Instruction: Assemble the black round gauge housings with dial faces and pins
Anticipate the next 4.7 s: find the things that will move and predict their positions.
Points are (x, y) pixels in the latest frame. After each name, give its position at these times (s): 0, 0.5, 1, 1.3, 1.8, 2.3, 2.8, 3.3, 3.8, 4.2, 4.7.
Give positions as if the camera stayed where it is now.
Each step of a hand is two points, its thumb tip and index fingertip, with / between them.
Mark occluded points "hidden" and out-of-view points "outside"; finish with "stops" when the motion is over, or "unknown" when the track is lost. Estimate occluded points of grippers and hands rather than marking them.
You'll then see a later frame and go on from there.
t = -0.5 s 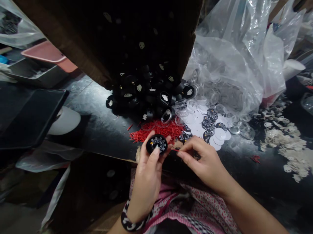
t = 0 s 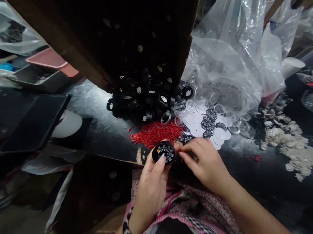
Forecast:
black round gauge housing: (163, 153) (174, 148) (174, 156) (175, 151) (176, 150) (176, 149) (176, 148) (171, 153) (176, 159) (119, 186) hidden
clear round gauge cover: hidden hidden hidden hidden hidden hidden (195, 113) (173, 153) hidden hidden hidden
left hand: (163, 154)/(163, 144) (176, 153)/(174, 144) (177, 159)/(176, 150) (176, 156)/(175, 144) (173, 153)/(172, 143) (172, 149)/(174, 140) (171, 148)/(173, 140) (174, 150)/(173, 137) (182, 161)/(181, 148) (130, 184)/(127, 169) (146, 122)/(146, 106)
right hand: (182, 150)/(181, 154) (183, 153)/(182, 159) (184, 159)/(188, 168) (184, 154)/(181, 156) (184, 142)/(185, 143) (190, 123)/(192, 111) (197, 118)/(193, 114) (182, 149)/(170, 141) (180, 142)/(183, 157) (173, 142)/(172, 156) (174, 155)/(176, 166)

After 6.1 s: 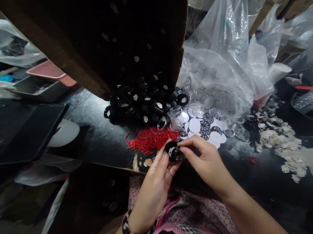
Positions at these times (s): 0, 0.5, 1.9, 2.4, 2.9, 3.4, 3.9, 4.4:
black round gauge housing: (173, 151) (177, 158) (155, 159) (169, 156) (169, 164) (172, 158) (178, 158) (179, 160)
black printed dial face: (179, 153) (179, 160) (155, 159) (171, 157) (174, 158) (177, 158) (180, 159) (180, 161)
red gauge needle: hidden hidden (171, 157) (173, 161) (176, 160) (179, 160) (181, 159) hidden
clear round gauge cover: hidden hidden hidden hidden hidden hidden (229, 122) (181, 160)
left hand: (165, 151)/(168, 141) (173, 157)/(176, 146) (156, 159)/(153, 147) (172, 161)/(169, 153) (171, 169)/(170, 158) (169, 158)/(172, 152) (174, 159)/(171, 148) (181, 157)/(181, 146)
right hand: (185, 146)/(181, 146) (182, 151)/(184, 154) (175, 158)/(173, 161) (178, 159)/(177, 165) (178, 166)/(182, 176) (177, 159)/(175, 162) (231, 126)/(229, 115) (187, 155)/(176, 148)

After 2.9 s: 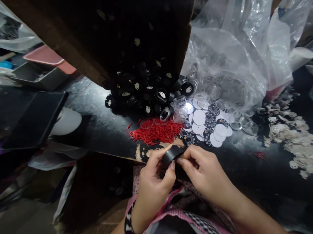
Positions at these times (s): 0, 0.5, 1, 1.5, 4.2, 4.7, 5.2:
black round gauge housing: (172, 155) (175, 149) (181, 149) (183, 152) hidden hidden hidden
black printed dial face: (177, 149) (180, 150) (183, 150) (184, 152) hidden hidden hidden
clear round gauge cover: hidden hidden (236, 115) (185, 152) hidden hidden hidden
left hand: (174, 160)/(173, 149) (172, 150)/(175, 144) (177, 150)/(174, 139) (184, 149)/(184, 137) (126, 104)/(102, 89) (134, 105)/(105, 88) (125, 102)/(100, 88)
right hand: (182, 157)/(186, 168) (180, 151)/(179, 154) (238, 118)/(237, 107) (191, 146)/(180, 139) unknown

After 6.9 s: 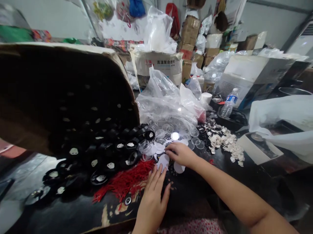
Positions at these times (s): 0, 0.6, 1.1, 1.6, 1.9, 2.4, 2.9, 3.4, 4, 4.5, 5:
black round gauge housing: (38, 195) (38, 195) (38, 195) (38, 195) (38, 195) (38, 195) (38, 195) (29, 214) (135, 206) (136, 204) (137, 201)
left hand: (165, 184)/(165, 169) (176, 188)/(177, 173) (185, 185)/(192, 171) (186, 184)/(189, 168) (190, 184)/(186, 167) (160, 196)/(163, 181) (28, 233)/(28, 220) (40, 213)/(33, 207) (125, 206)/(132, 197) (126, 199)/(135, 195) (128, 199)/(139, 191)
right hand: (168, 151)/(166, 150) (213, 163)/(210, 163) (172, 121)/(173, 118) (162, 119)/(169, 116) (157, 122)/(162, 118) (168, 161)/(167, 142) (161, 171)/(161, 166) (155, 187)/(152, 186) (145, 215)/(129, 195) (164, 168)/(162, 159) (166, 165)/(166, 165)

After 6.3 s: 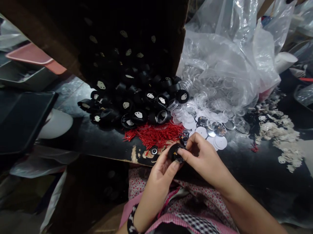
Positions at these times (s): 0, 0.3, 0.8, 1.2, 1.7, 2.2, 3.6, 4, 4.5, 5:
black round gauge housing: (176, 153) (172, 163) (155, 154) (154, 149) (171, 147) (173, 153) (172, 150) (172, 146) (178, 159) (175, 161)
black printed dial face: (178, 156) (173, 164) (156, 154) (155, 150) (173, 148) hidden (173, 151) (173, 147) hidden hidden
clear round gauge cover: hidden hidden hidden hidden hidden hidden (192, 110) (175, 143) (179, 161) hidden
left hand: (176, 158)/(175, 145) (173, 164)/(172, 153) (155, 154)/(155, 146) (156, 148)/(156, 138) (173, 153)/(172, 142) (176, 157)/(174, 147) (164, 150)/(167, 141) (163, 145)/(172, 141) (182, 162)/(182, 147) (176, 163)/(178, 151)
right hand: (182, 149)/(187, 150) (183, 159)/(178, 154) (175, 144)/(177, 145) (177, 149)/(179, 155) (179, 152)/(180, 157) (183, 156)/(186, 164) (196, 117)/(188, 108) (187, 136)/(177, 129) (182, 141)/(182, 155) (170, 161)/(175, 159)

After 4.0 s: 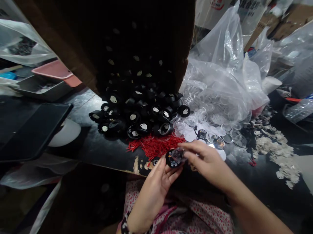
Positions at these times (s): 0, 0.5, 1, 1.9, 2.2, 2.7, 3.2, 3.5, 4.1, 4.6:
black round gauge housing: (174, 158) (180, 171) (177, 173) hidden hidden hidden hidden hidden hidden hidden
black round gauge housing: (144, 127) (144, 127) (144, 127) (140, 127) (171, 161) (175, 168) (175, 158) (179, 159) (175, 180) (153, 168)
black printed dial face: hidden hidden hidden hidden hidden (201, 141) (189, 158) (183, 159) (175, 183) (154, 168)
clear round gauge cover: (178, 155) (181, 173) hidden hidden hidden hidden hidden hidden hidden hidden
left hand: (166, 156)/(174, 153) (184, 174)/(183, 159) (177, 176)/(179, 163) (145, 133)/(139, 118) (171, 170)/(166, 153) (171, 164)/(173, 159) (168, 156)/(173, 149) (177, 163)/(176, 151) (174, 184)/(176, 171) (155, 167)/(156, 158)
right hand: (189, 148)/(180, 142) (184, 153)/(184, 167) (172, 173)/(177, 171) (182, 157)/(177, 161) (174, 166)/(173, 158) (203, 145)/(200, 140) (193, 154)/(188, 153) (187, 153)/(190, 156) (185, 177)/(180, 172) (171, 157)/(172, 158)

